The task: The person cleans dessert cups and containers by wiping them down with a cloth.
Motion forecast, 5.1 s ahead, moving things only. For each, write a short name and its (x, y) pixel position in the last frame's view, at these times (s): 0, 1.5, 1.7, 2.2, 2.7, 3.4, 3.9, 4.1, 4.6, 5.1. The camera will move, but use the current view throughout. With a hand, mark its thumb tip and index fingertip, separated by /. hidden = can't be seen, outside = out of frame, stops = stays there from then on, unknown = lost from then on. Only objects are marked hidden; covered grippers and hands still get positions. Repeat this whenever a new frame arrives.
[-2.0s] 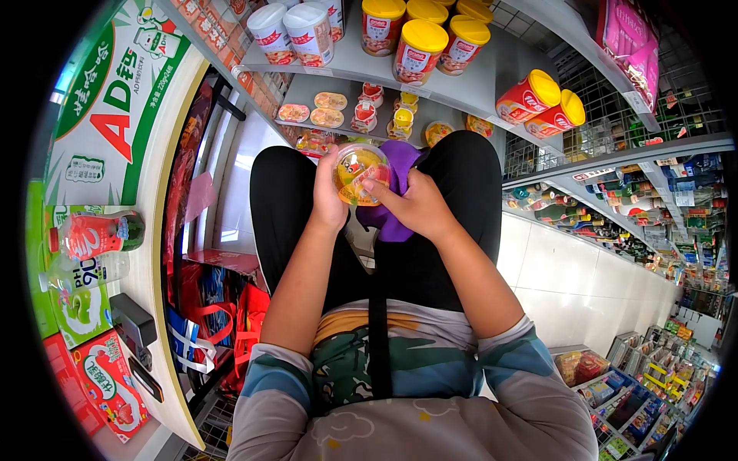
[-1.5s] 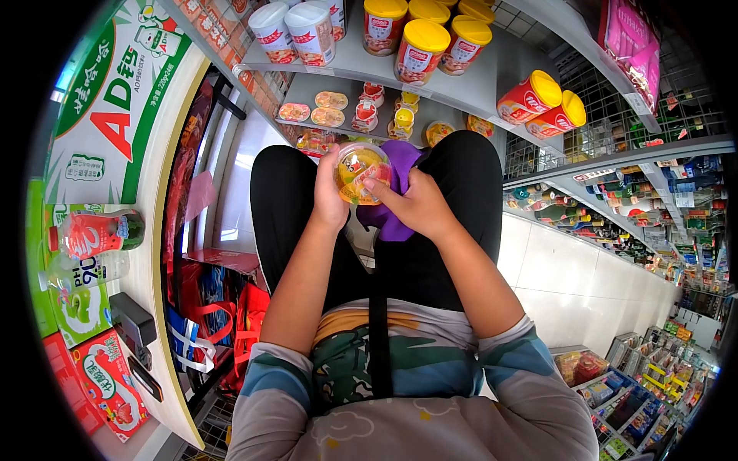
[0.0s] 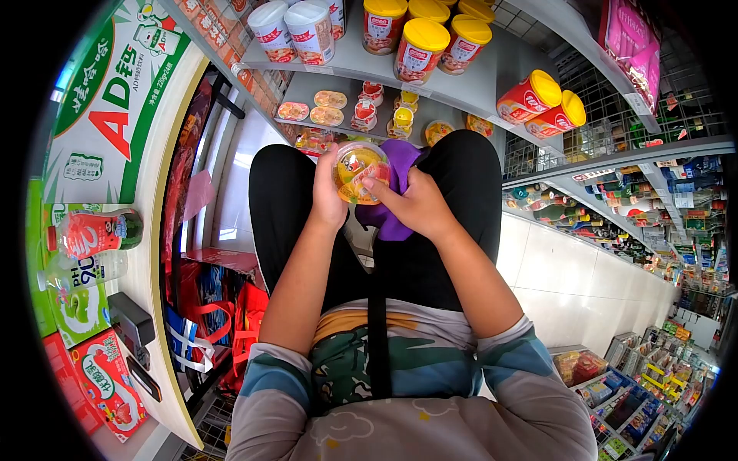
purple and gray cloth: (395, 189) (393, 188) (393, 188) (394, 188) (394, 188) (392, 202) (391, 195) (379, 202) (374, 217) (367, 190)
left hand: (329, 147)/(357, 142) (330, 147)/(357, 142) (329, 148)/(356, 143) (329, 147)/(357, 143) (329, 148)/(356, 144) (326, 144)/(357, 136) (340, 151)/(356, 150) (346, 160)/(359, 158) (359, 175)/(378, 179) (351, 169)/(375, 163)

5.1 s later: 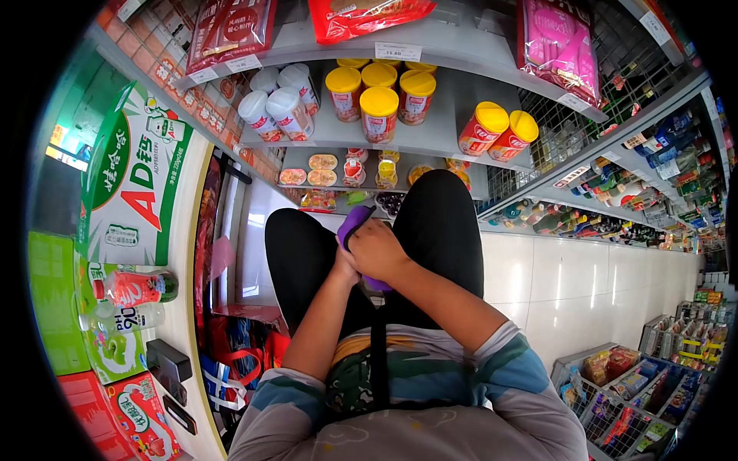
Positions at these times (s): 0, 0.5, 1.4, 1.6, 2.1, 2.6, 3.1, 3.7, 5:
left hand: (344, 224)/(365, 215) (339, 213)/(350, 218) (336, 221)/(350, 223) (330, 223)/(342, 224) (337, 219)/(351, 224) (339, 224)/(356, 222) (330, 223)/(339, 225) (340, 222)/(351, 222) (323, 220)/(345, 212)
right hand: (343, 249)/(357, 243) (349, 260)/(352, 250) (346, 246)/(350, 239) (349, 263)/(351, 254) (347, 247)/(353, 242) (349, 235)/(354, 227) (341, 270)/(342, 258) (337, 246)/(357, 243) (339, 262)/(354, 260)

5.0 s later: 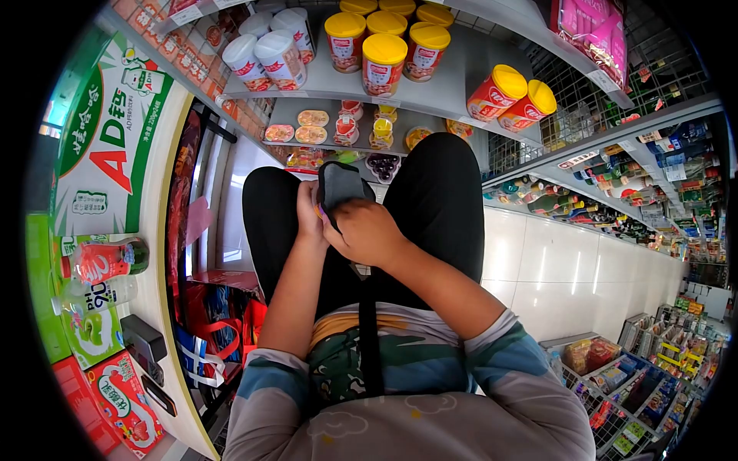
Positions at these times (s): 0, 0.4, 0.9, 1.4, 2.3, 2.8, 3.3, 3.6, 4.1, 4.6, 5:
yellow fruit jelly cup: (323, 210) (332, 207) (343, 218) (329, 207) hidden hidden hidden hidden (333, 205) (338, 198) (333, 196)
purple and gray cloth: (339, 194) (350, 188) (357, 201) (347, 201) (345, 236) (359, 219) (357, 220) (356, 221) (355, 234) (346, 241) (355, 220)
left hand: (310, 179)/(336, 171) (322, 178)/(342, 178) (331, 181)/(349, 188) (308, 182)/(330, 178) (338, 189)/(342, 181) (346, 187)/(356, 186) (323, 190)/(346, 191) (321, 190)/(342, 192) (314, 187)/(335, 185) (322, 188)/(331, 183) (329, 184)/(348, 187)
right hand: (326, 227)/(343, 226) (335, 204)/(353, 211) (340, 181)/(358, 193) (339, 206)/(356, 213) (331, 198)/(331, 221) (353, 162)/(348, 183) (354, 163)/(346, 175) (356, 165)/(348, 177) (344, 192)/(335, 208) (332, 202)/(324, 215) (350, 163)/(342, 181)

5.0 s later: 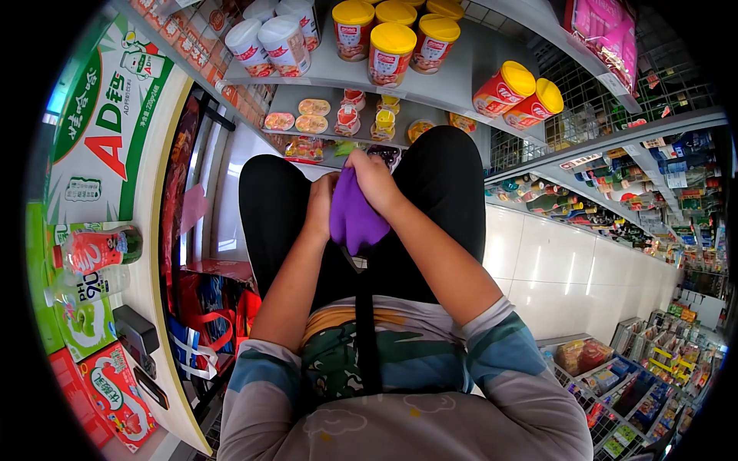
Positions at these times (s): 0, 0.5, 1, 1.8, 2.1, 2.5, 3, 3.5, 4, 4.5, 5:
yellow fruit jelly cup: (332, 186) (325, 184) (317, 181) (313, 176) (314, 175) (312, 172) (322, 170) (334, 168) (340, 173) stops
purple and gray cloth: (355, 212) (353, 226) (354, 210) (340, 215) (342, 212) (343, 208) (356, 193) (360, 199) (365, 201) (364, 198) (367, 190)
left hand: (329, 174)/(349, 178) (321, 179)/(342, 180) (284, 172)/(309, 158) (286, 172)/(312, 153) (286, 172)/(313, 152) (284, 171)/(309, 152) (287, 164)/(310, 147) (293, 158)/(328, 147) (311, 162)/(338, 149) (318, 165)/(337, 152) (320, 158)/(333, 148)
right hand: (352, 153)/(343, 171) (333, 190)/(332, 209) (364, 170)/(353, 188) (347, 185)/(337, 204) (352, 179)/(344, 199) (351, 176)/(345, 190) (370, 159)/(355, 171) (351, 167)/(343, 166) (358, 165)/(350, 166) (356, 163)/(354, 172) (356, 166)/(353, 164)

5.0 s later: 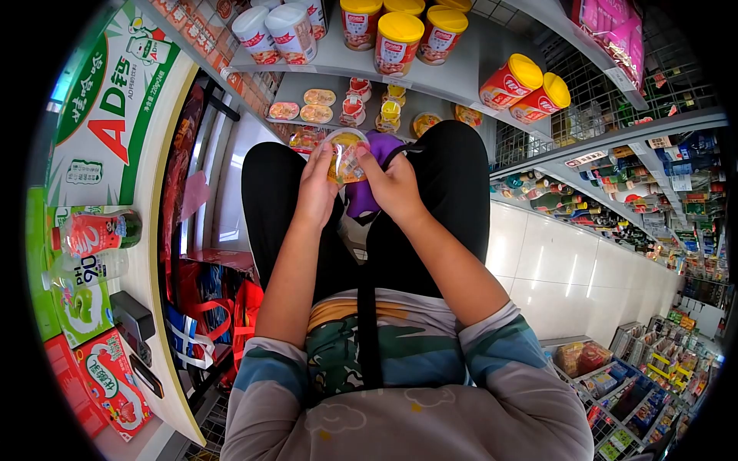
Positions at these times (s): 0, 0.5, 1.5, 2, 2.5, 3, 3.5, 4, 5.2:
yellow fruit jelly cup: (345, 157) (330, 173) hidden hidden hidden hidden hidden hidden hidden
purple and gray cloth: (370, 177) (370, 155) (333, 188) (339, 187) (340, 186) (337, 182) (345, 185) (358, 189) (359, 199)
left hand: (324, 145)/(338, 135) (314, 148)/(331, 145) (325, 156)/(347, 147) (341, 175)/(349, 156) (338, 165)/(353, 150) (323, 148)/(351, 142) (323, 149)/(344, 136) (336, 151)/(345, 121) (346, 169)/(346, 126)
right hand: (360, 153)/(357, 151) (339, 184)/(351, 183) (342, 208)/(329, 186) (336, 219)/(328, 180) (333, 216)/(334, 174) (336, 209)/(336, 168) (330, 194)/(341, 158) (348, 161)/(342, 164) (350, 166)/(339, 171)

